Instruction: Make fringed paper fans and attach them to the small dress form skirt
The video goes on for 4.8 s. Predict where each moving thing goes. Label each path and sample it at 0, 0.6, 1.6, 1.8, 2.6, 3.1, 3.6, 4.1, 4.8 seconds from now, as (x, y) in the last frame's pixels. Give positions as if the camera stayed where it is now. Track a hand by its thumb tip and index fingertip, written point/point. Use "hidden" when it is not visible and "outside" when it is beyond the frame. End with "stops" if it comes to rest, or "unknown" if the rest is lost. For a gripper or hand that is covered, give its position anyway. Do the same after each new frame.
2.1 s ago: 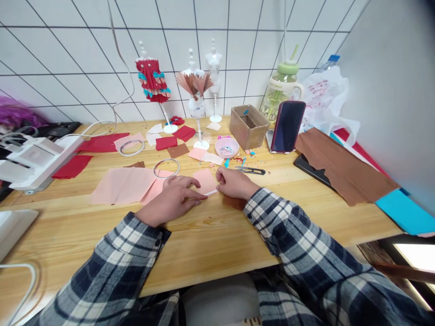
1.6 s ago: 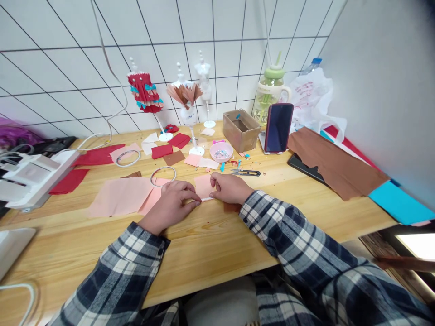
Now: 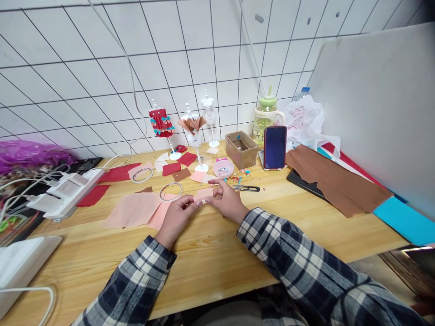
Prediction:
small pink paper rectangle: (203, 195) (206, 197) (202, 198) (202, 198) (202, 198) (203, 196) (200, 195) (205, 199) (212, 205)
white tape backing strip: (203, 201) (204, 202) (201, 202) (202, 204) (202, 201) (204, 200) (210, 195) (237, 150) hidden
left hand: (202, 201)/(200, 205) (200, 203)/(199, 206) (202, 202)/(203, 208) (202, 204)/(202, 209) (202, 202)/(201, 204) (203, 203)/(203, 203) (196, 201)/(195, 201) (203, 205)/(203, 209) (201, 212)/(198, 218)
right hand: (207, 199)/(209, 184) (209, 198)/(211, 182) (205, 202)/(204, 203) (206, 203)/(206, 205) (204, 201)/(207, 203) (205, 198)/(207, 200) (212, 192)/(215, 193) (239, 148)/(239, 150) (248, 150)/(251, 146)

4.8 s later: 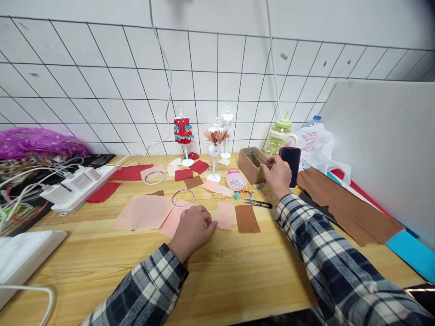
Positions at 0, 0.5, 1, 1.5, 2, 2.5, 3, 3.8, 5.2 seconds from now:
small pink paper rectangle: (225, 216) (225, 216) (224, 209) stops
small brown paper rectangle: (247, 218) (247, 218) (247, 218) (247, 224) (239, 234) (235, 238) (231, 235) (229, 235) (225, 235)
left hand: (215, 221)/(210, 227) (215, 224)/(213, 226) (219, 221)/(217, 222) (218, 214)/(221, 212) (228, 224)/(225, 226) (222, 225)/(219, 228) (218, 221)/(215, 224) (218, 219)/(215, 222) (211, 203)/(208, 207)
right hand: (264, 165)/(267, 161) (240, 197)/(237, 195) (237, 204)/(230, 195) (244, 212)/(244, 212) (233, 232)/(225, 215) (232, 222)/(232, 224) (231, 218)/(233, 215) (233, 218)/(233, 214) (232, 207)/(233, 207)

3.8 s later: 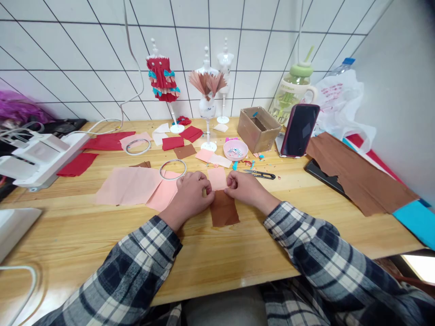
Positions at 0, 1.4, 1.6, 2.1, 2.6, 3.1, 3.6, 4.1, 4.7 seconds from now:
small pink paper rectangle: (217, 179) (217, 180) (215, 179) (216, 172) (216, 178) (220, 195) (216, 189) stops
small brown paper rectangle: (224, 208) (219, 208) (219, 206) (217, 196) (223, 201) (221, 208) (217, 204) (219, 204) (218, 197)
left hand: (212, 192)/(208, 196) (202, 176)/(200, 180) (205, 177)/(203, 183) (215, 188)/(210, 187) (215, 186)/(214, 186) (205, 186)/(213, 188) (220, 189)/(220, 183) (218, 187)/(217, 180) (201, 175)/(210, 172)
right hand: (228, 190)/(229, 187) (228, 179)/(229, 179) (221, 188)/(225, 184) (226, 177)/(225, 177) (223, 185)/(221, 163) (223, 178)/(222, 184) (219, 184)/(222, 184) (219, 189)/(218, 183) (227, 187)/(222, 183)

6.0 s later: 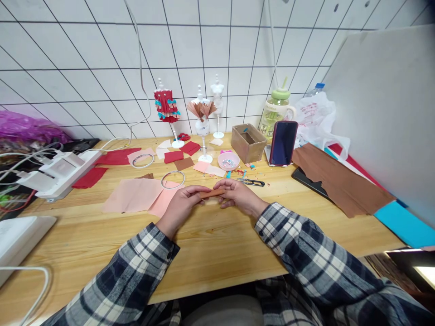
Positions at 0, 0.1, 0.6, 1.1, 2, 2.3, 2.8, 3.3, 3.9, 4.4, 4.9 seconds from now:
small brown paper rectangle: (213, 193) (213, 192) (211, 192) (205, 196) (205, 194) (203, 193) (205, 195) (206, 196) stops
black thread snips: (252, 182) (252, 182) (252, 182) (252, 182) (247, 184) (226, 188) (215, 194) stops
left hand: (208, 194)/(209, 191) (207, 194)/(208, 190) (200, 195)/(207, 186) (212, 198)/(211, 202) (209, 194)/(210, 202) (209, 193)/(211, 196) (210, 195)/(212, 201) (212, 197)/(213, 203) (212, 199)/(212, 207) (212, 198)/(210, 202) (212, 202)/(214, 203)
right hand: (216, 195)/(216, 189) (220, 192)/(217, 186) (216, 188)/(219, 190) (214, 194)/(212, 191) (250, 185)/(255, 186) (228, 193)/(224, 187) (217, 197)/(220, 204) (217, 198)/(221, 204) (217, 199)/(221, 206) stops

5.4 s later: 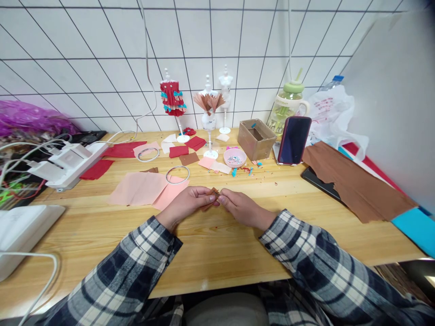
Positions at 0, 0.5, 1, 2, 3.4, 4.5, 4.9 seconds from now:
small brown paper rectangle: (211, 197) (212, 199) (212, 200) (220, 211) (200, 176) (206, 179) (206, 180)
left hand: (218, 199)/(219, 204) (219, 202)/(219, 208) (219, 202)/(220, 207) (221, 205)/(225, 207) (205, 181)/(203, 183) (211, 185)/(209, 189) (211, 186)/(209, 188)

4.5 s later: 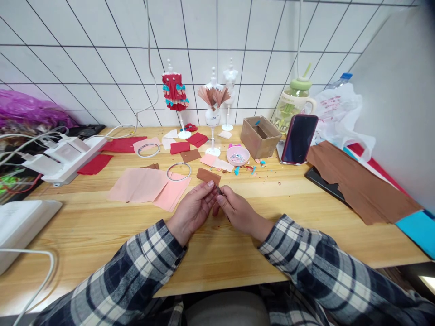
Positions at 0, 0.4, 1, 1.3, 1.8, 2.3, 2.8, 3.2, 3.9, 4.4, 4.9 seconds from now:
right hand: (217, 197)/(216, 201) (218, 198)/(218, 203) (225, 191)/(224, 204) (223, 192)/(225, 205) (223, 192)/(225, 206) (224, 192)/(225, 205) (222, 192)/(225, 206) (222, 194)/(226, 206) (222, 194)/(227, 206) (221, 194)/(228, 206) (219, 193)/(220, 203)

